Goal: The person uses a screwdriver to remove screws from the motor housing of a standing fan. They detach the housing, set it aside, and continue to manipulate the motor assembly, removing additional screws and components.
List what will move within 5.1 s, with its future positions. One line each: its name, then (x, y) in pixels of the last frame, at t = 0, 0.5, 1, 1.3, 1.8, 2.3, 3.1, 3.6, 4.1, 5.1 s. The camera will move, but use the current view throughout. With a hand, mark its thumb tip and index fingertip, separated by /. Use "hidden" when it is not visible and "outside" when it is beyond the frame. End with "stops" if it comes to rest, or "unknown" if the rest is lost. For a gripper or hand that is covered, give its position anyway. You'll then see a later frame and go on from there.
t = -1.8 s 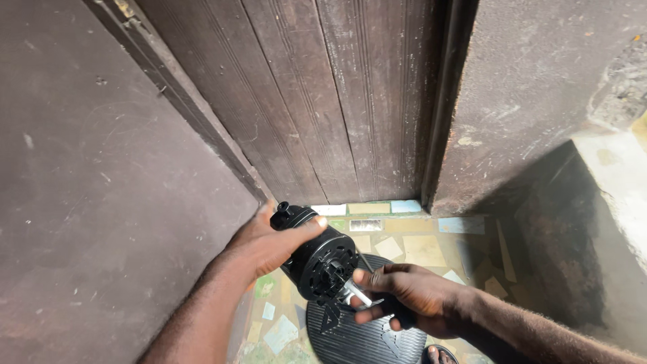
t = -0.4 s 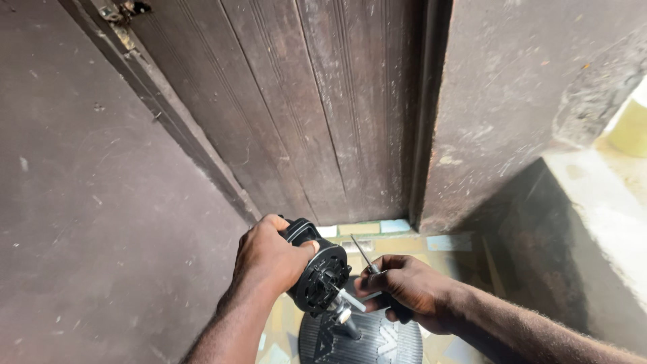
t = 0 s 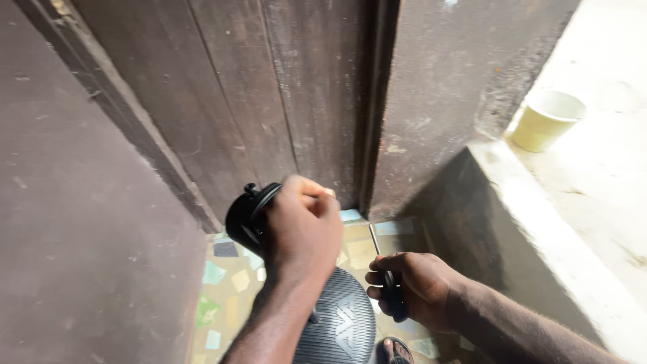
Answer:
black-handled screwdriver: (386, 273) (516, 326) outside (642, 317) (616, 313) (587, 303) (405, 274) (351, 242) (344, 221) (360, 231)
left hand: (328, 197)/(324, 196) (486, 265)/(478, 276) (606, 298)/(587, 305) (603, 307)/(585, 318) (553, 294)/(537, 304) (553, 285)/(539, 293) (293, 240)/(271, 231) (323, 242)/(324, 251) (307, 221)/(314, 227) (314, 212)/(321, 226)
right hand: (379, 263)/(374, 270) (482, 317)/(484, 319) (619, 321)/(614, 330) (617, 317)/(619, 321) (605, 323)/(609, 330) (574, 305)/(577, 314) (381, 272)/(380, 285) (332, 244)/(333, 253) (334, 231)/(343, 243) (360, 241)/(354, 233)

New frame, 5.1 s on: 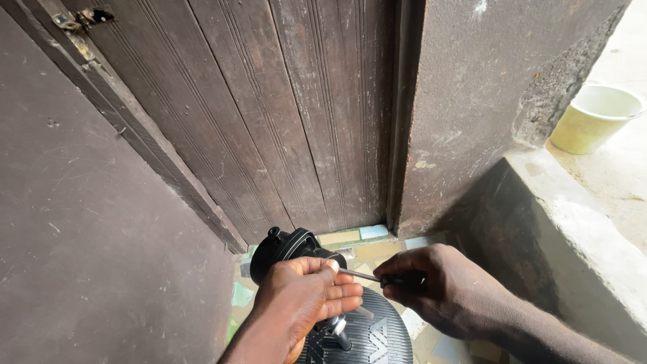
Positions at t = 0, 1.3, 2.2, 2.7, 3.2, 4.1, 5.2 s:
black-handled screwdriver: (382, 280) (371, 297) (368, 301) (367, 299) (366, 293) (373, 290) (374, 288)
black standing fan: (291, 255) (312, 273) (316, 277) (319, 278) (318, 275) (317, 270) (319, 267)
left hand: (331, 258)/(339, 272) (278, 260)/(270, 265) (284, 257)/(281, 266) (301, 258)/(291, 257) (309, 262)/(296, 268) (319, 293)/(284, 260) (319, 289)/(300, 274)
right hand: (383, 295)/(376, 281) (375, 313)/(372, 302) (369, 312)/(375, 314) (369, 313)/(375, 299) (373, 300)/(382, 307) (391, 282)/(398, 290) (399, 276)/(399, 296)

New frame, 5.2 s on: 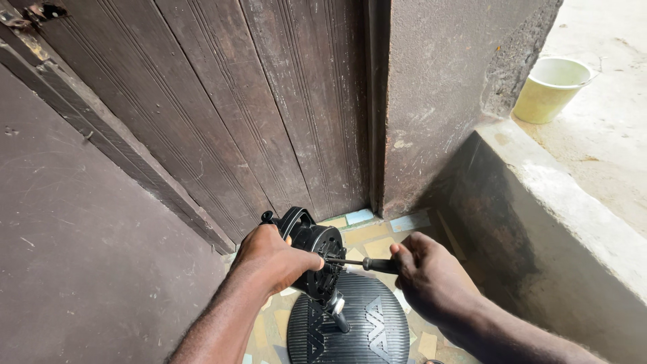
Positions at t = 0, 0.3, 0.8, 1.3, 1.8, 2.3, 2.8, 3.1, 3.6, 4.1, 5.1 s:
black-handled screwdriver: (368, 264) (369, 266) (369, 262) (368, 260) (369, 260) (370, 261) (367, 265) (364, 267) (355, 271) (353, 273) (398, 274)
left hand: (315, 271)/(294, 260) (314, 270)/(292, 260) (315, 270)/(298, 264) (315, 271)/(295, 262) (314, 268)/(293, 258) (316, 268)/(294, 257) (311, 269)/(291, 257) (313, 269)/(288, 255) (314, 272)/(287, 259) (314, 274)/(288, 260) (308, 268)/(280, 251)
right hand: (391, 249)/(393, 268) (392, 249)/(392, 267) (386, 248)/(389, 257) (389, 236)/(393, 260) (379, 253)/(388, 260) (384, 249)/(397, 269) (371, 260)/(388, 278) (362, 279)/(366, 266) (366, 276)/(372, 272) (356, 278)/(362, 286) (403, 274)/(391, 273)

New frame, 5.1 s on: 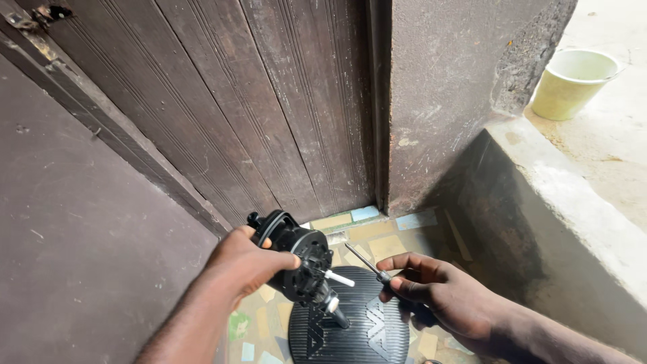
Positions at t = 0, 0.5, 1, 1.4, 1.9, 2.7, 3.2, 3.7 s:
black-handled screwdriver: (384, 277) (411, 270) (442, 283) (466, 324) (580, 354) (496, 291) (445, 268) (394, 278)
left hand: (295, 267)/(270, 248) (334, 252)/(330, 250) (431, 338)/(428, 339) outside outside (408, 352)/outside (344, 334)/(332, 328) (342, 317)/(323, 324)
right hand: (388, 277)/(378, 275) (423, 287)/(405, 266) (451, 324)/(421, 275) outside/(448, 317) outside/(559, 360) (503, 297)/(487, 286) (440, 280)/(447, 282) (398, 273)/(390, 280)

